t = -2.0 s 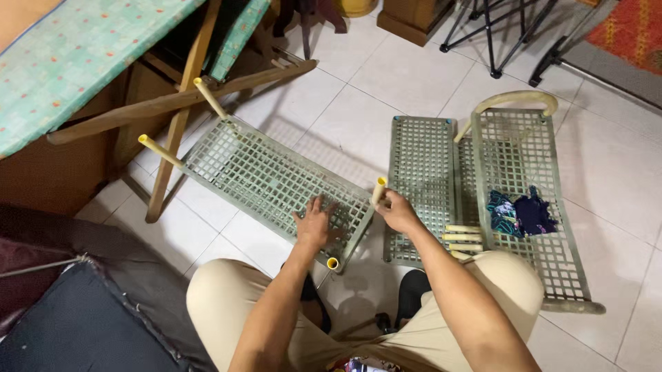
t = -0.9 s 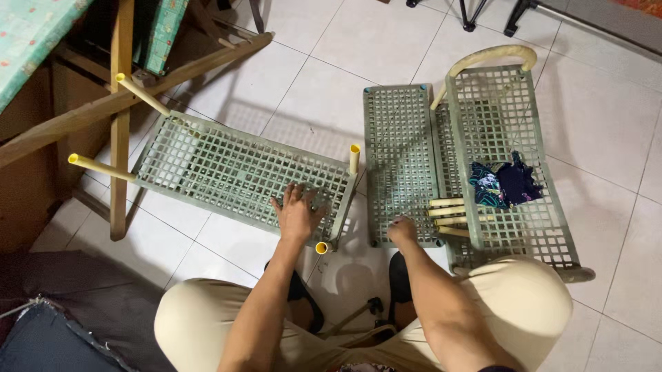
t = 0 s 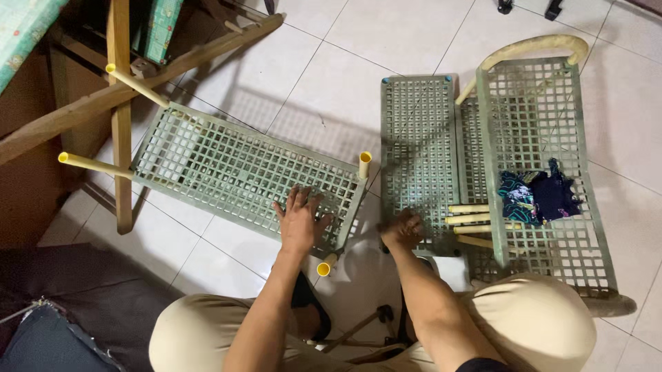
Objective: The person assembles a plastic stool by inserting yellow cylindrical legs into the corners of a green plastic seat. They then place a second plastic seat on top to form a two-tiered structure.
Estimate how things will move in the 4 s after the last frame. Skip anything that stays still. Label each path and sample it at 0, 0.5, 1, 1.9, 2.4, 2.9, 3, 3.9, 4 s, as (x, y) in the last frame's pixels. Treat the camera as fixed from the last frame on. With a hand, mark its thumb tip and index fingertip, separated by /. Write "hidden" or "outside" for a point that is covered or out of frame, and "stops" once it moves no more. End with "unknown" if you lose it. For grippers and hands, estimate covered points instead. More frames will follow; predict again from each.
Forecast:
green plastic lattice panel with blue corner sockets: (420, 160) (419, 161) (415, 160) (411, 151) (403, 169) (402, 168) (404, 168) (422, 143) (426, 129)
left hand: (330, 219)/(320, 195) (331, 220)/(322, 196) (332, 221)/(322, 197) (321, 205)/(318, 195) (384, 251)/(382, 228) (395, 230)/(380, 203) (392, 229)/(375, 197) (393, 252)/(372, 212) (391, 259)/(370, 218)
right hand: (377, 226)/(406, 218) (375, 226)/(413, 204) (375, 227)/(407, 201) (389, 200)/(392, 190) (390, 205)/(384, 202) (389, 207)/(387, 203) (389, 206)/(389, 202) (424, 210)/(409, 208) (433, 203)/(417, 202)

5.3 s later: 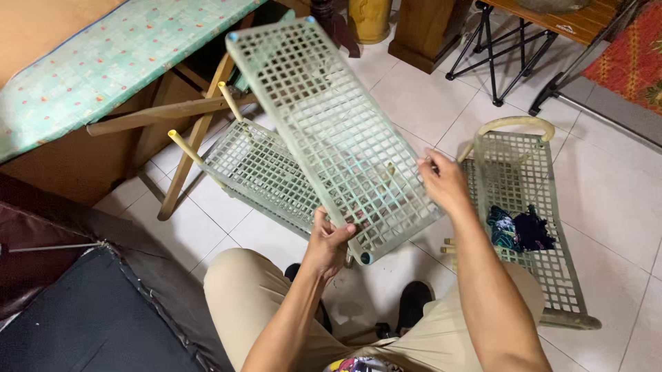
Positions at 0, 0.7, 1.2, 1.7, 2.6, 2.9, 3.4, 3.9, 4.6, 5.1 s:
green plastic lattice panel with blue corner sockets: (333, 136) (295, 145) (282, 145) stops
left hand: (354, 226)/(338, 205) (340, 221)/(320, 204) (330, 216)/(310, 203) (330, 217)/(311, 205) (329, 219)/(310, 205) (328, 220)/(310, 206) (327, 218)/(313, 208) (304, 225)/(315, 201) (318, 230)/(345, 206) (313, 235)/(344, 203)
right hand: (421, 163)/(428, 152) (408, 194)/(399, 198) (382, 194)/(377, 185) (383, 193)/(378, 184) (381, 193)/(375, 182) (381, 193)/(376, 181) (379, 191)/(375, 182) (380, 192)/(374, 185) (381, 192)/(376, 184) (399, 185)/(394, 184)

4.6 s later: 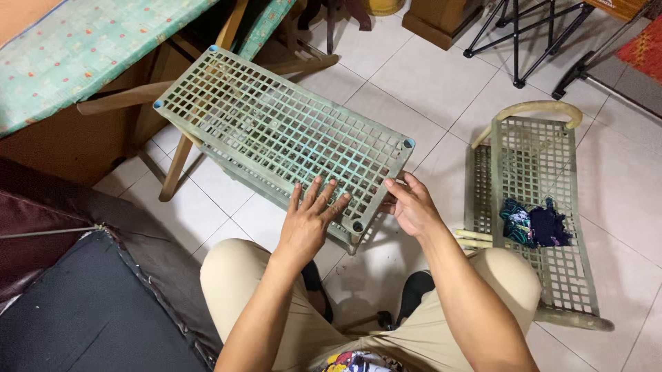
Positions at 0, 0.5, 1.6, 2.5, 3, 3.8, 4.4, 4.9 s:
left hand: (319, 219)/(348, 194) (314, 224)/(348, 191) (344, 205)/(335, 183) (405, 158)/(410, 143) (405, 157)/(409, 140) (404, 164)/(403, 137) (401, 179)/(392, 141) (400, 179)/(390, 141)
right hand: (388, 180)/(383, 172) (408, 173)/(402, 171) (412, 153)/(404, 147) (401, 168)/(403, 166) (402, 168)/(402, 162) (414, 169)/(407, 146) (401, 149)/(394, 142) (399, 149)/(393, 140)

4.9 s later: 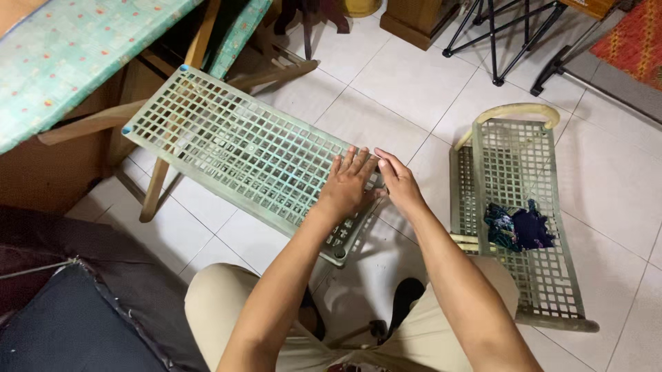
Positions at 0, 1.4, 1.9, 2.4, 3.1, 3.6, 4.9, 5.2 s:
green plastic lattice rack with yellow legs: (268, 183) (258, 190) (254, 192) (254, 195) (258, 188) (246, 193) (261, 193) (265, 193)
left hand: (385, 194)/(374, 155) (306, 240)/(331, 216) (300, 236)/(328, 210) (304, 238)/(322, 213) (314, 230)/(330, 223) (338, 247)/(324, 220) (313, 226)/(307, 218) (325, 223)/(321, 219)
right hand: (382, 163)/(376, 152) (303, 229)/(298, 199) (304, 231)/(294, 202) (302, 227)/(299, 197) (304, 212)/(296, 190) (344, 196)/(349, 169) (343, 241)/(350, 223) (354, 234)/(357, 214)

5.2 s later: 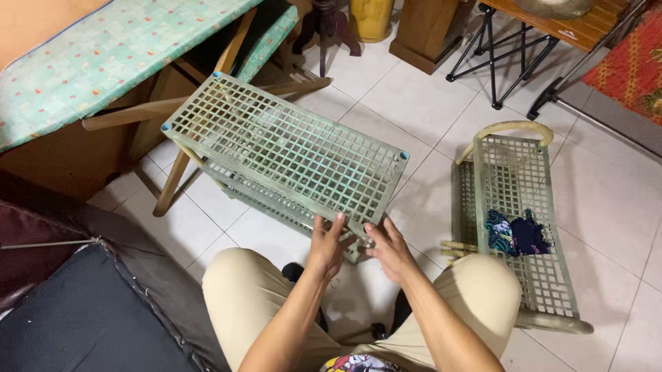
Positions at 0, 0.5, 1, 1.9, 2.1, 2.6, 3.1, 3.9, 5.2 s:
green plastic lattice panel with blue corner sockets: (283, 150) (303, 151) (314, 142) (331, 151) (336, 151) (347, 148) (354, 150) (372, 147) (396, 145)
green plastic lattice rack with yellow legs: (287, 185) (305, 188) (315, 182) (333, 189) (337, 190) (344, 189) (349, 191) (366, 184) (383, 173)
left hand: (340, 216)/(336, 213) (301, 185)/(303, 193) (303, 178)/(294, 183) (310, 187)/(312, 194) (301, 186)/(303, 196) (317, 187)/(318, 194) (327, 192)/(333, 196) (330, 210)/(329, 201) (325, 208)/(329, 199)
right hand: (368, 226)/(369, 210) (407, 207)/(403, 195) (438, 209)/(439, 211) (406, 189)/(396, 190) (411, 183)/(404, 187) (411, 178)/(398, 179) (381, 181)/(373, 185) (414, 167)/(401, 171) (361, 217)/(376, 207)

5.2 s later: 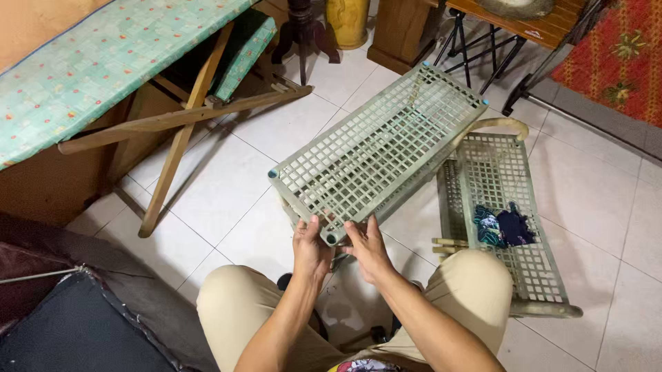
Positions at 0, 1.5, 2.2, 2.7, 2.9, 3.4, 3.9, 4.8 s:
green plastic lattice panel with blue corner sockets: (379, 149) (373, 130) (372, 129) (375, 130) (372, 129) (368, 127) (374, 129) (372, 132)
green plastic lattice rack with yellow legs: (367, 178) (368, 164) (368, 164) (370, 164) (368, 161) (365, 159) (368, 169) (368, 168)
left hand: (313, 217)/(316, 207) (361, 218)/(366, 219) (361, 218)/(361, 212) (359, 222)/(351, 199) (363, 222)/(358, 197) (361, 220)/(356, 193) (317, 206)/(308, 210) (357, 220)/(360, 223)
right hand: (349, 223)/(364, 211) (369, 215)/(367, 205) (368, 214)/(378, 201) (335, 221)/(332, 180) (328, 226)/(326, 185) (328, 219)/(327, 182) (383, 205)/(393, 196) (369, 215)/(367, 208)

